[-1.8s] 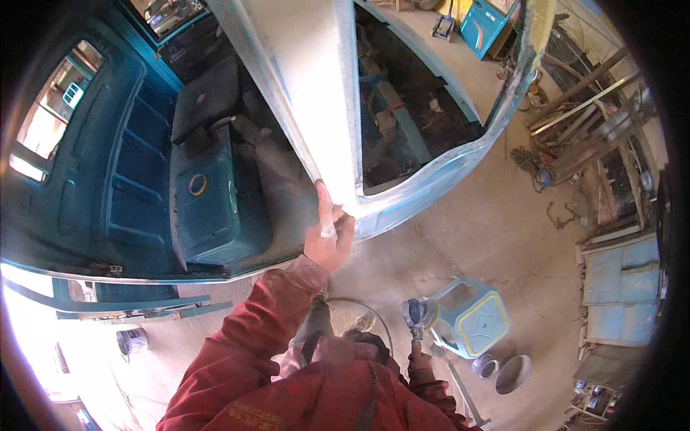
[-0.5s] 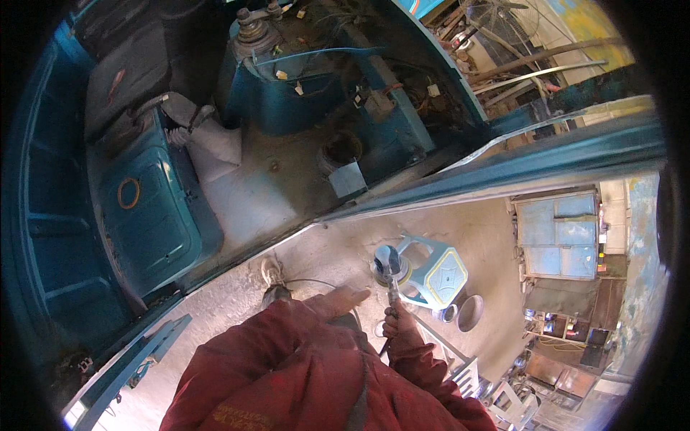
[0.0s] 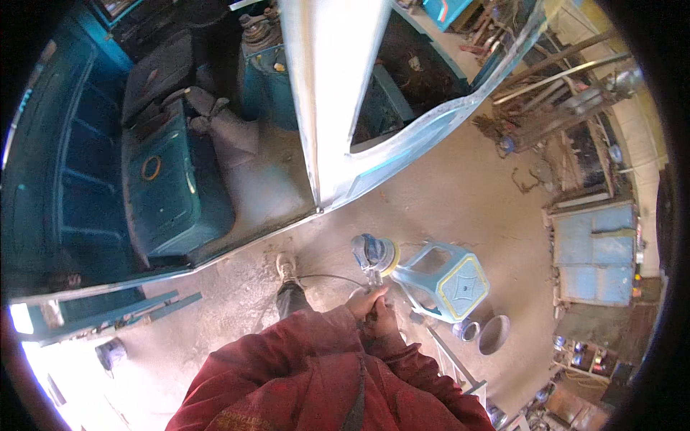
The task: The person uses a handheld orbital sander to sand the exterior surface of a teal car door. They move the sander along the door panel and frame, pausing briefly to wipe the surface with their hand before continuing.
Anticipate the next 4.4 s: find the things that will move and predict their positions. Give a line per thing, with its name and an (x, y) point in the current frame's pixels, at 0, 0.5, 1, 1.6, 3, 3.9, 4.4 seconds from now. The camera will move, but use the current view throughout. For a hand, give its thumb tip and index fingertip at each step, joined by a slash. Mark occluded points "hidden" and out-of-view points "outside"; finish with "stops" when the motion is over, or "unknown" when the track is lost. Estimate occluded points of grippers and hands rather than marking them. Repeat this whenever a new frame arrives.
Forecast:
blue orbital sander with yellow pad and air hose: (373, 254) (376, 240) (386, 267) (352, 264) (325, 143) (354, 129) (320, 146)
left hand: (383, 286)/(387, 298) (386, 293)/(373, 301) (346, 316)/(338, 311) (338, 318)/(332, 324) (385, 273)/(390, 277) (412, 255)/(415, 257) (394, 256)/(408, 262)
right hand: (369, 302)/(366, 302) (375, 319)/(374, 308) (382, 276)/(407, 266) (357, 286)/(382, 255) (452, 194)/(454, 36) (526, 154)/outside (457, 140)/(469, 8)

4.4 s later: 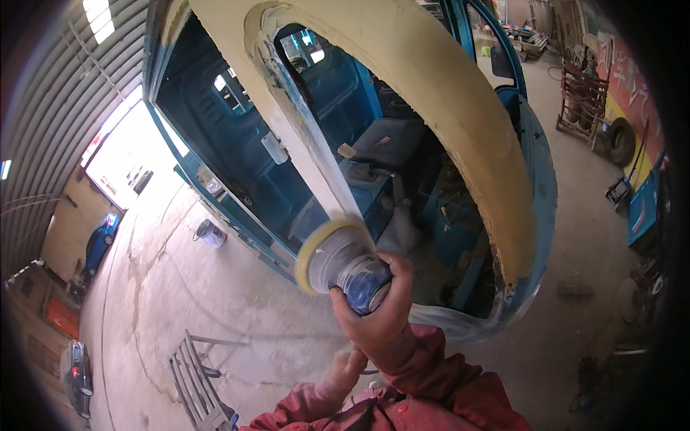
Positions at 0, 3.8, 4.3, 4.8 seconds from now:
blue orbital sander with yellow pad and air hose: (345, 268) (319, 245) (310, 232) (291, 209)
left hand: (354, 347)/(362, 364) (326, 331)/(341, 350) (320, 323)/(336, 344) (311, 314)/(330, 335)
right hand: (339, 291)/(379, 254) (303, 264)/(341, 221) (290, 255)/(332, 204) (268, 234)/(313, 165)

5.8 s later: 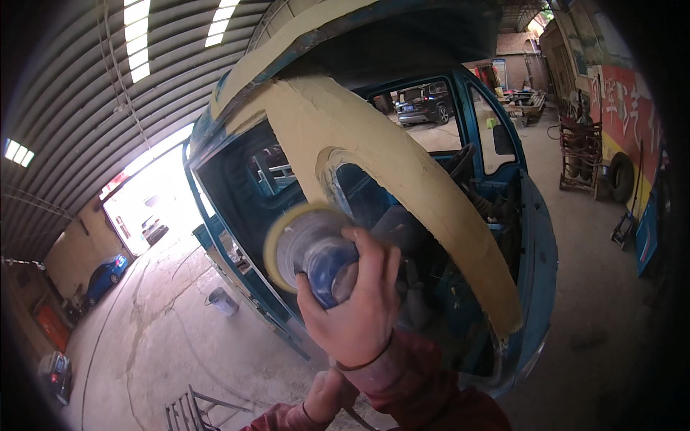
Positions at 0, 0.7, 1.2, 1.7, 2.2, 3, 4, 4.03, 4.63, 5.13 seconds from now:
blue orbital sander with yellow pad and air hose: (317, 256) (316, 249) (320, 254) (324, 260) (330, 266) (336, 280) (337, 288) (340, 292) (347, 304) (354, 321)
left hand: (330, 367)/(352, 382) (331, 366)/(350, 384) (333, 365)/(355, 377) (346, 374)/(359, 378) (338, 372)/(357, 391) (343, 380)/(356, 401) (340, 381)/(354, 398) (342, 384)/(356, 400) (339, 387)/(352, 414) (342, 404)/(351, 418)
right hand: (309, 277)/(349, 222) (306, 274)/(345, 216) (307, 274)/(348, 215) (311, 278)/(351, 221) (315, 281)/(357, 228) (326, 301)/(365, 257) (325, 306)/(364, 263) (328, 310)/(367, 268) (330, 317)/(373, 275) (341, 334)/(383, 302)

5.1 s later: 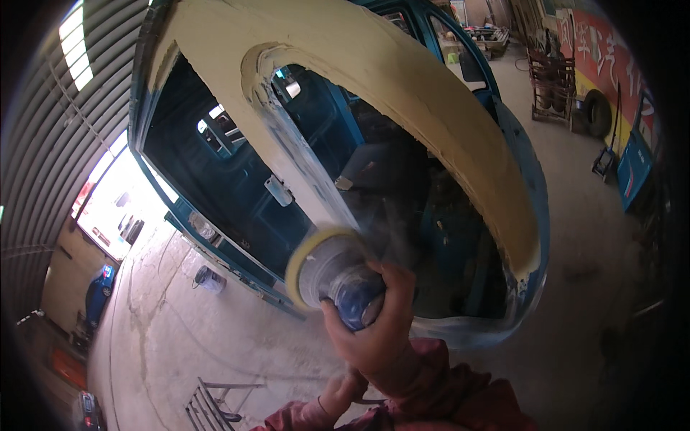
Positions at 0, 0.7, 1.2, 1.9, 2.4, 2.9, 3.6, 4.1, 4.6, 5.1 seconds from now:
blue orbital sander with yellow pad and air hose: (340, 280) (333, 280) (323, 275) (336, 283) (331, 278) (331, 278) (348, 295) (349, 297) (356, 300) (362, 304)
left hand: (347, 372)/(360, 385) (339, 375)/(354, 382) (331, 373)/(347, 386) (336, 376)/(351, 394) (336, 377)/(350, 389) (338, 377)/(352, 392) (346, 386)/(354, 394) (346, 384)/(354, 397) stops
right hand: (326, 302)/(369, 256) (330, 306)/(373, 263) (317, 302)/(362, 255) (327, 302)/(374, 259) (323, 303)/(374, 256) (324, 303)/(372, 259) (342, 316)/(384, 277) (346, 318)/(386, 281) (352, 318)/(392, 287) (358, 317)/(397, 289)

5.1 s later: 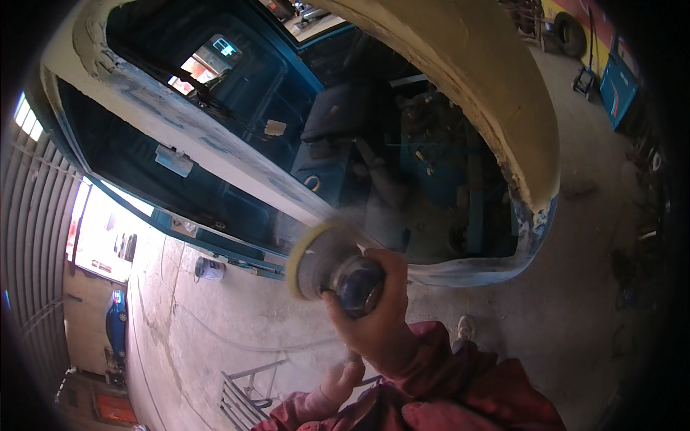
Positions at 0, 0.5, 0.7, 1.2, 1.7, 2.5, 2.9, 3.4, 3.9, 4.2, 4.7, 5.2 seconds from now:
blue orbital sander with yellow pad and air hose: (340, 269) (342, 270) (334, 270) (344, 268) (340, 273) (367, 281) (369, 283) (369, 283) (369, 283) (366, 283) (372, 286) (381, 289)
right hand: (330, 292)/(367, 251) (332, 295)/(371, 254) (326, 295)/(367, 255) (342, 294)/(384, 254) (341, 297)/(379, 260) (359, 295)/(395, 265) (364, 294)/(398, 266) (366, 293)/(403, 268) (367, 295)/(402, 271) (365, 296)/(401, 272) (370, 296)/(403, 274) (376, 298)/(408, 278)

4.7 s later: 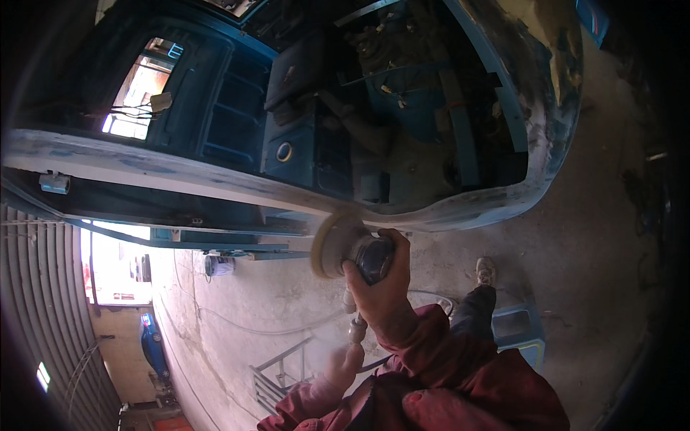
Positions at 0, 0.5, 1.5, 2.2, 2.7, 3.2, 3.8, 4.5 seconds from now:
blue orbital sander with yellow pad and air hose: (354, 251) (367, 251) (358, 249) (366, 251) (361, 251) (359, 249) (326, 245) (339, 246)
right hand: (346, 266)/(382, 230) (359, 265)/(392, 233) (351, 267)/(384, 234) (357, 264)/(391, 233) (354, 260)/(390, 229) (355, 261)/(386, 228) (327, 271)/(358, 227) (328, 266)/(365, 220)

